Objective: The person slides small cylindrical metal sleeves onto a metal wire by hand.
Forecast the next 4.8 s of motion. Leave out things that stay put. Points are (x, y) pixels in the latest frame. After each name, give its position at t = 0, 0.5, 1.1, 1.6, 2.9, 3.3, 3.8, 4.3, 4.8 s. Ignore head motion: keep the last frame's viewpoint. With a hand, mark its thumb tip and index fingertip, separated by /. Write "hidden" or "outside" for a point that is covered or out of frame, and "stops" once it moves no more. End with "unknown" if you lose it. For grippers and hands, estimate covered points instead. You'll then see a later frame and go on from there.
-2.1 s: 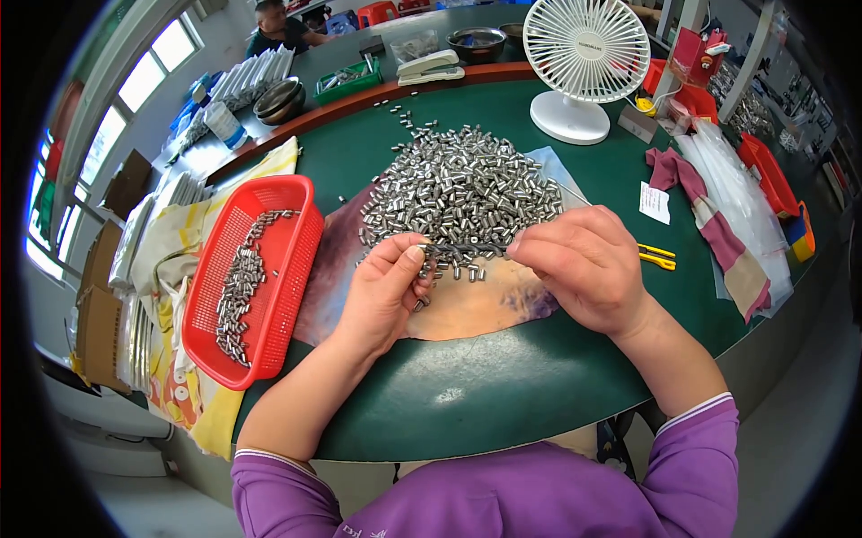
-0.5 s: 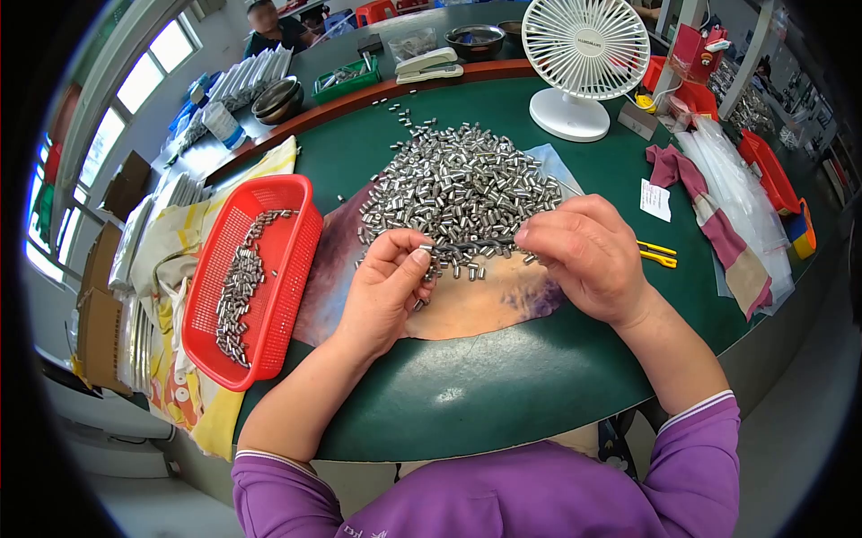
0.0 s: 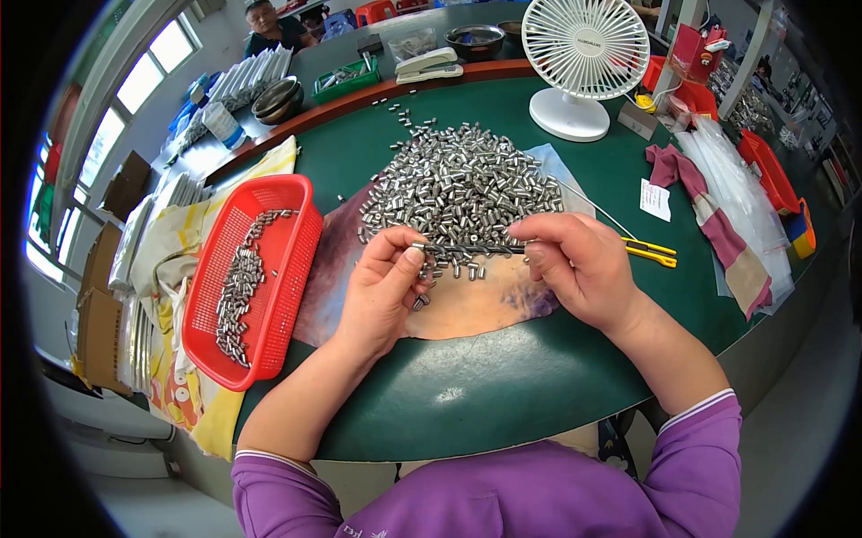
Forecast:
dark twist drill bit: (482, 249) (484, 252) (483, 255) (480, 257) (475, 270) (474, 269) (471, 270) (485, 266) (495, 239)
left hand: (417, 250)/(419, 241) (412, 244)/(420, 241) (415, 249)/(416, 242) (414, 251)/(416, 245) (413, 248)/(412, 242) (413, 250)/(411, 242) (412, 252)/(410, 242) (410, 248)/(406, 242) (401, 237)/(405, 236)
right hand: (526, 261)/(514, 237) (526, 260)/(518, 238) (520, 271)/(508, 241) (521, 265)/(502, 239) (510, 292)/(492, 260) (521, 288)/(487, 263) (511, 285)/(481, 258) (507, 269)/(491, 233) (530, 246)/(516, 216)

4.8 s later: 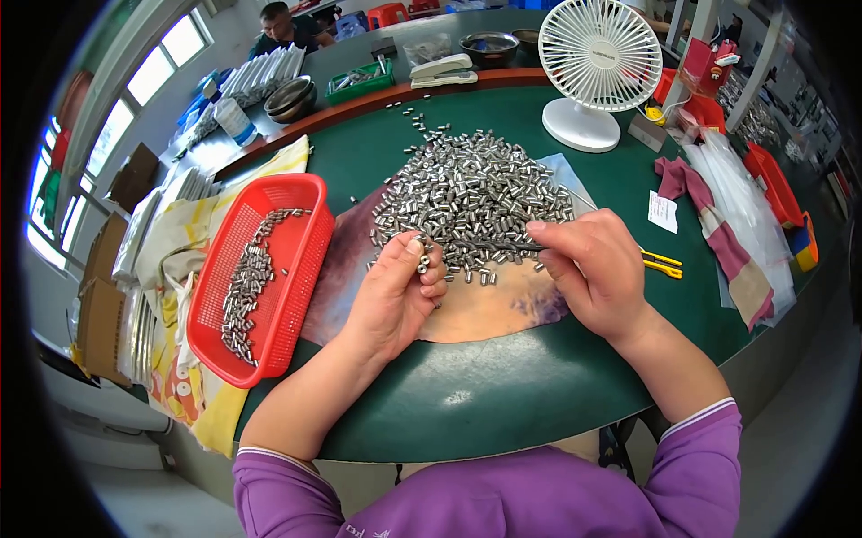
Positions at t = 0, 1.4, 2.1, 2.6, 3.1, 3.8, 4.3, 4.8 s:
dark twist drill bit: (509, 246) (500, 250) (524, 222) (510, 260) (444, 323) (440, 318) (438, 313) (439, 308)
handful of small metal sleeves: (423, 256) (228, 224) hidden hidden hidden hidden hidden hidden
single small metal sleeve: hidden hidden (335, 266) (384, 300) (396, 316) (392, 315) (385, 313) (385, 309)
left hand: (414, 240)/(418, 240) (226, 220)/(224, 222) (323, 276)/(322, 252) (369, 291)/(385, 295) (378, 307)/(392, 306) (378, 307)/(386, 306) (379, 317)/(370, 309) (375, 312)/(367, 306)
right hand: (542, 254)/(531, 224) (535, 249)/(529, 227) (550, 220)/(543, 189) (527, 261)/(524, 236) (485, 335)/(490, 322) (487, 324)/(476, 304) (487, 321)/(488, 306) (477, 317)/(481, 309)

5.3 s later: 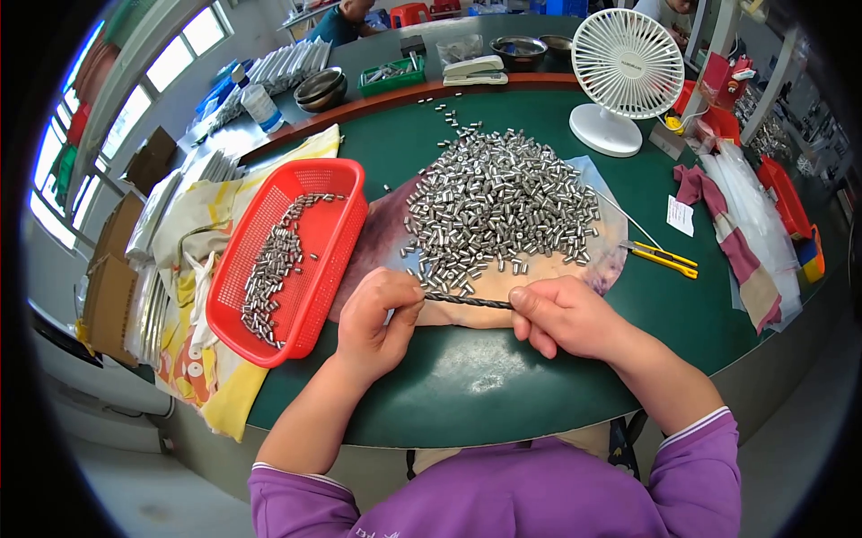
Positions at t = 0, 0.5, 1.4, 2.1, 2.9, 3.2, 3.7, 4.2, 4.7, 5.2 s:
dark twist drill bit: (478, 303) (616, 150) (600, 192) (609, 196) stops
left hand: (418, 299)/(414, 296) (401, 272)/(400, 257) (257, 247)/(258, 236) (466, 296)/(484, 250) (479, 301)/(501, 246) (484, 302)/(500, 238) (483, 306)/(502, 247) (488, 305)/(502, 244) (479, 307)/(489, 242) (463, 309)/(486, 256)
right hand: (509, 294)/(518, 332) (638, 176)/(634, 178) (599, 200)/(597, 194) (537, 281)/(529, 267) (533, 293)/(530, 275) (519, 301)/(516, 287) (526, 305)/(529, 296) (526, 302)/(529, 288) (543, 290)/(532, 273) (535, 295)/(531, 291)

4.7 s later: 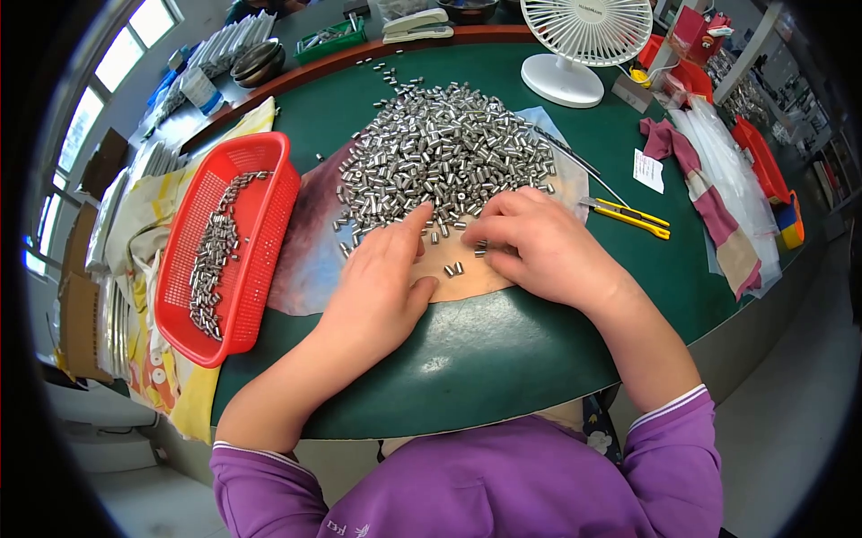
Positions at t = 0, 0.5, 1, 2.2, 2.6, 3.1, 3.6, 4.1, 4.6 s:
left hand: (422, 280)/(426, 207) (405, 284)/(424, 223) (424, 275)/(446, 209) (388, 266)/(394, 188) (389, 274)/(397, 198) (412, 275)/(420, 199) (433, 280)/(430, 212) (439, 294)/(441, 221) (433, 297)/(439, 220)
right hand: (493, 257)/(480, 238) (485, 263)/(480, 259) (497, 240)/(483, 229) (485, 256)/(464, 238) (473, 268)/(453, 251) (481, 258)/(468, 245) (468, 272)/(466, 259) (467, 289)/(464, 266) (481, 280)/(473, 264)

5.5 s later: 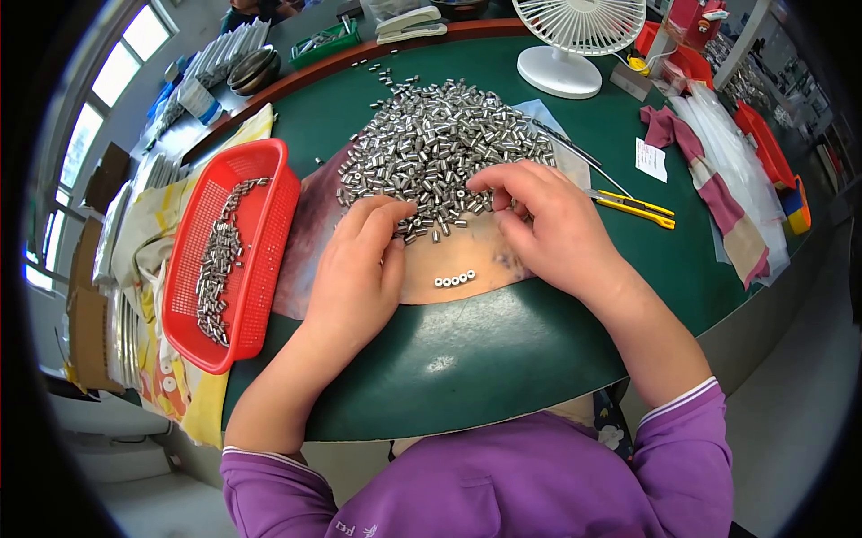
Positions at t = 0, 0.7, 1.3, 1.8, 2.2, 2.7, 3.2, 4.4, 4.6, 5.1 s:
dark twist drill bit: (566, 143) (566, 143) (566, 143) (566, 143) (566, 143) (566, 143) (566, 143) (566, 143) (546, 130) (557, 134)
row of small metal sleeves: (455, 280) (455, 280) (453, 280) (452, 280) (453, 279) (454, 279) (454, 279) (388, 264) (376, 261) (356, 278)
left hand: (395, 242)/(406, 212) (431, 298)/(435, 260) (430, 294)/(429, 259) (428, 297)/(427, 260) (429, 297)/(427, 259) (430, 294)/(426, 268) (436, 295)/(435, 271) (455, 268)/(431, 261) (373, 219)/(389, 253) (344, 235)/(366, 272)
right hand: (488, 214)/(481, 186) (496, 255)/(481, 256) (485, 273)/(478, 266) (482, 278)/(474, 261) (475, 283)/(470, 265) (472, 286)/(467, 267) (471, 274)/(464, 247) (494, 179)/(499, 169) (558, 139)/(557, 131) (575, 144)/(576, 133)

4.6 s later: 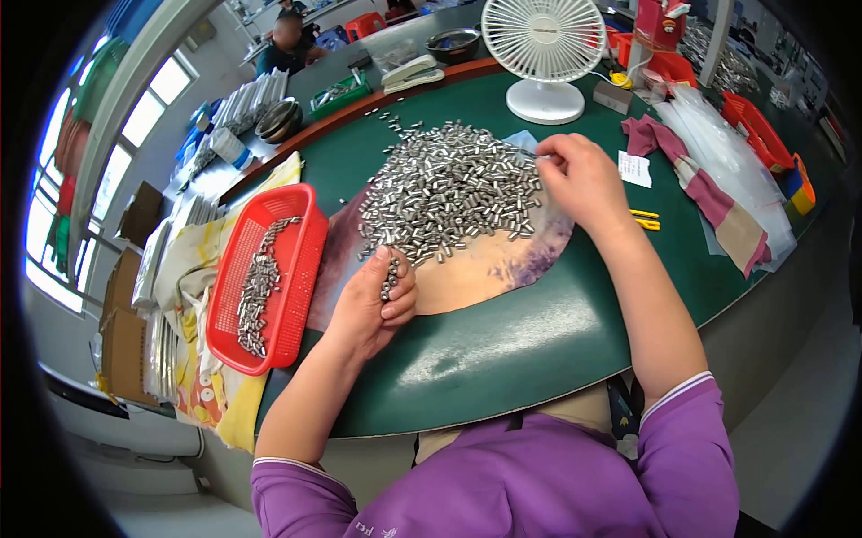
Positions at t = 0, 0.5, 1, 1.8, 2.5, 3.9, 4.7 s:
dark twist drill bit: (535, 156) (551, 158) (554, 157) (540, 165) (549, 162) stops
row of small metal sleeves: (391, 278) (379, 293) (387, 293) (391, 299) (267, 261) hidden hidden
left hand: (388, 245)/(403, 273) (366, 260)/(384, 289) (375, 262)/(395, 283) (383, 272)/(403, 285) (253, 250)/(262, 250) (330, 389)/(314, 363) (314, 389)/(303, 369)
right hand: (544, 163)/(544, 156) (564, 165)/(565, 155) (560, 167)/(560, 154) (528, 184)/(526, 172) (515, 198)/(512, 184) (652, 195)/(640, 187) (695, 163)/(693, 139)

